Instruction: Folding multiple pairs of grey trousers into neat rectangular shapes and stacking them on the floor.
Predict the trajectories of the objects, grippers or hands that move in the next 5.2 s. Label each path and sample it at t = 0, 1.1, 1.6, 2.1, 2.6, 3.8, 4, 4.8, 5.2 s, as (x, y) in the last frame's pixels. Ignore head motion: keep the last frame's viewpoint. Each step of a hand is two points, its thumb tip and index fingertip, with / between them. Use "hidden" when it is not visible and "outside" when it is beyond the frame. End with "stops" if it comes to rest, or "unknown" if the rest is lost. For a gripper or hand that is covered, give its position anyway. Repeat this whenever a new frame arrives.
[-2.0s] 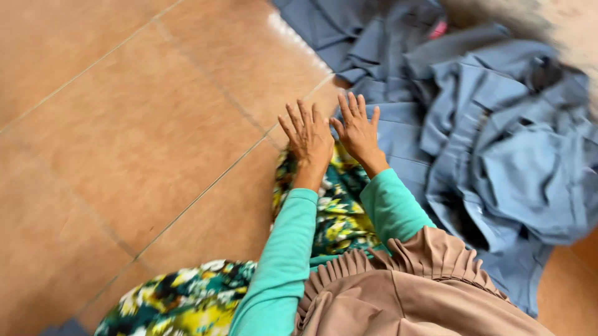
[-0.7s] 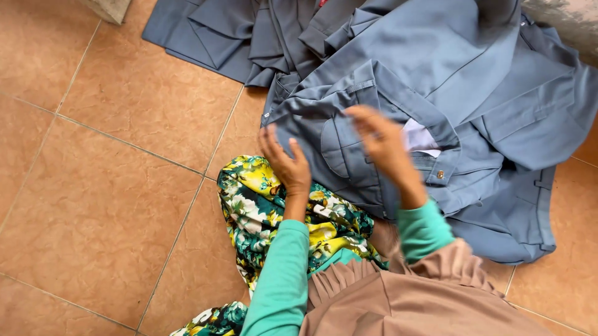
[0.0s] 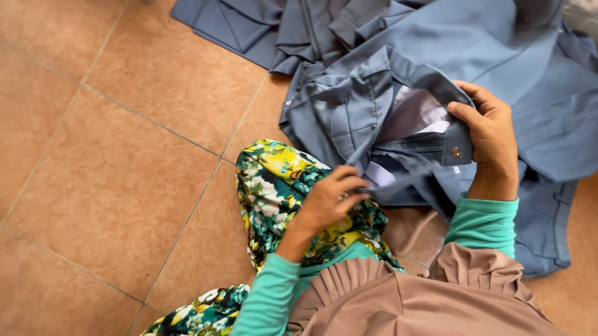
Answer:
grey trousers: (420, 107) (323, 137) (304, 144) (260, 138) (212, 149) (172, 205) (147, 226) (107, 256) (62, 271)
left hand: (363, 198)/(365, 189) (255, 213)/(259, 211) (220, 214)/(221, 204) (142, 188)/(106, 177) (119, 275)/(96, 281) (145, 297)/(140, 295) outside/(122, 331) (112, 278)/(134, 263) (26, 331)/(55, 306)
right hand: (454, 108)/(451, 85) (280, 127)/(280, 125) (270, 219)/(269, 210) (248, 168)/(229, 155) (198, 214)/(173, 209) (208, 223)/(194, 226) (216, 215)/(200, 218) (232, 182)/(227, 182) (195, 167)/(196, 173)

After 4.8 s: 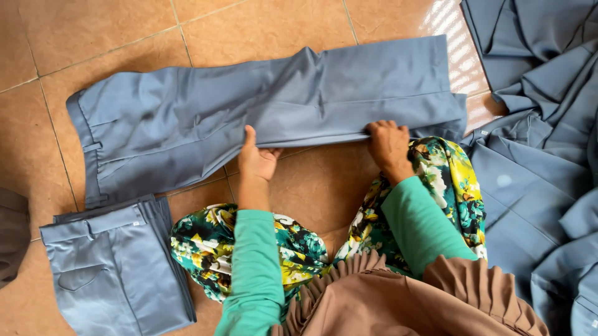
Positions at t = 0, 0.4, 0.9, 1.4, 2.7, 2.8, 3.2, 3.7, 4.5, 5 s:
grey trousers: (266, 107) (238, 91) (231, 109) (236, 108) (249, 127) (250, 128) (281, 126) (287, 121) (278, 124) (317, 137)
left hand: (242, 123)/(257, 126) (168, 106)/(188, 105) (237, 154)/(234, 150) (229, 146)/(228, 139) (257, 179)/(258, 161) (257, 181)/(260, 159) (319, 174)/(324, 155) (352, 142)/(356, 130) (282, 165)/(277, 150) (350, 176)/(348, 162)
right hand: (376, 135)/(372, 132) (370, 98)/(365, 103) (363, 82)/(361, 73) (362, 56)/(363, 56) (389, 139)/(404, 136) (386, 137)/(398, 131) (474, 105)/(472, 87) (388, 93)/(409, 28) (398, 131)/(405, 122) (373, 122)/(367, 94)

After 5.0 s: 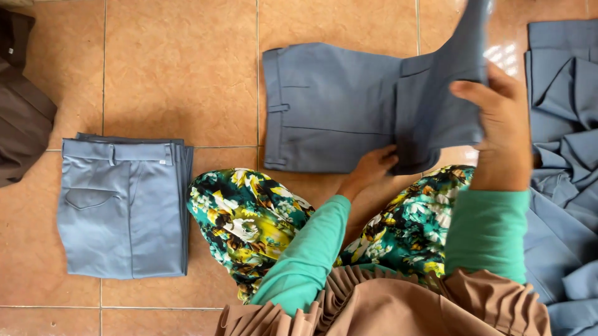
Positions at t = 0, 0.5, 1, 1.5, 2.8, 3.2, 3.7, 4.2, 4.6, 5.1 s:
grey trousers: (378, 107) (343, 116) (342, 117) (307, 125) (330, 133) (174, 147) (138, 218) stops
left hand: (390, 160)/(390, 146) (291, 135)/(285, 131) (303, 152)/(283, 149) (285, 135)/(280, 130) (300, 166)/(294, 154) (127, 213)/(116, 202) (157, 277)/(142, 290) (154, 268)/(118, 278) (178, 209)/(153, 200) (181, 191)/(160, 182)
right hand: (457, 95)/(459, 66) (349, 145)/(357, 124) (356, 186)/(363, 140) (359, 182)/(340, 158) (414, 125)/(413, 129) (229, 84)/(230, 71) (184, 172)/(190, 150) (179, 176)/(165, 157) (187, 202)/(162, 186) (192, 189)/(173, 170)

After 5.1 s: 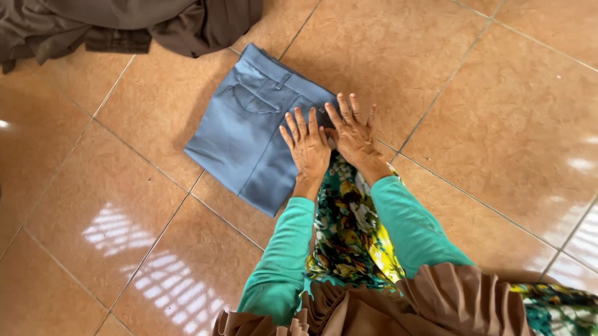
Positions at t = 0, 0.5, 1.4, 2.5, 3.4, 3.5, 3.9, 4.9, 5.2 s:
left hand: (322, 129)/(312, 109) (401, 136)/(399, 116) (584, 242)/outside outside outside outside outside outside outside
right hand: (328, 133)/(328, 105) (406, 141)/(421, 118) outside outside outside outside outside outside outside

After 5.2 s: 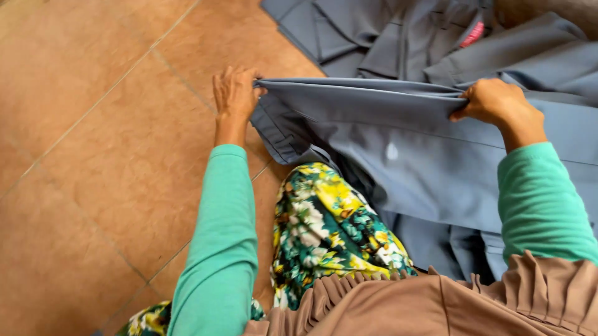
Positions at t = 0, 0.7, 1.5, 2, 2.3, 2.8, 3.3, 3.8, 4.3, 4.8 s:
grey trousers: (430, 149) (206, 199) (126, 280) (73, 321) (76, 291) (145, 262) (131, 275) (156, 269) (160, 266) (156, 271)
left hand: (262, 89)/(260, 79) (122, 313)/(129, 304) (149, 273)/(177, 258) outside/(35, 307) outside/(24, 330) (127, 331)/outside (194, 254)/(182, 247) (279, 204)/(270, 191) (175, 269)/(182, 263) (198, 277)/(185, 269)
right hand: (457, 120)/(464, 111) (278, 177)/(280, 179) (213, 261)/(215, 259) (253, 173)/(251, 170) (252, 159)/(251, 169) (304, 156)/(301, 148) (271, 171)/(272, 157) (244, 164)/(221, 115) (229, 220)/(222, 197) (279, 191)/(280, 176)

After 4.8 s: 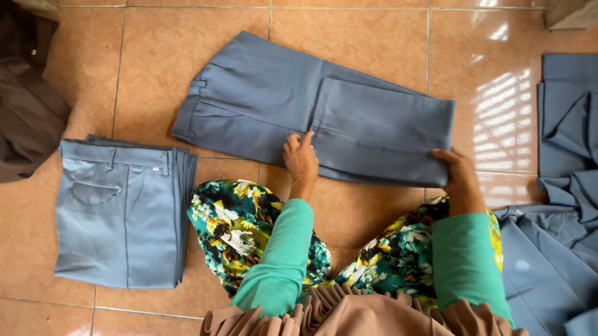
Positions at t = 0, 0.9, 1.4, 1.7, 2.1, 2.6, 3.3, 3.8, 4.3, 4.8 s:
grey trousers: (316, 114) (379, 130) (361, 129) (311, 145) (341, 129) (344, 128) (338, 153) (114, 224) (139, 232) (130, 233)
left hand: (313, 148)/(313, 133) (313, 142)/(308, 151) (327, 151)/(316, 153) (287, 147)/(271, 138) (359, 133)/(359, 131) (346, 174)/(341, 174) (305, 186)/(304, 174) (139, 284)/(126, 278) (164, 288)/(150, 291) (147, 297)/(108, 316)
right hand: (435, 152)/(443, 141) (344, 174)/(351, 149) (375, 192)/(369, 150) (376, 194)/(349, 165) (375, 167)/(378, 166) (367, 178)/(370, 176) (406, 110)/(404, 105) (175, 157)/(178, 144) (197, 192)/(200, 175) (209, 178)/(202, 157)

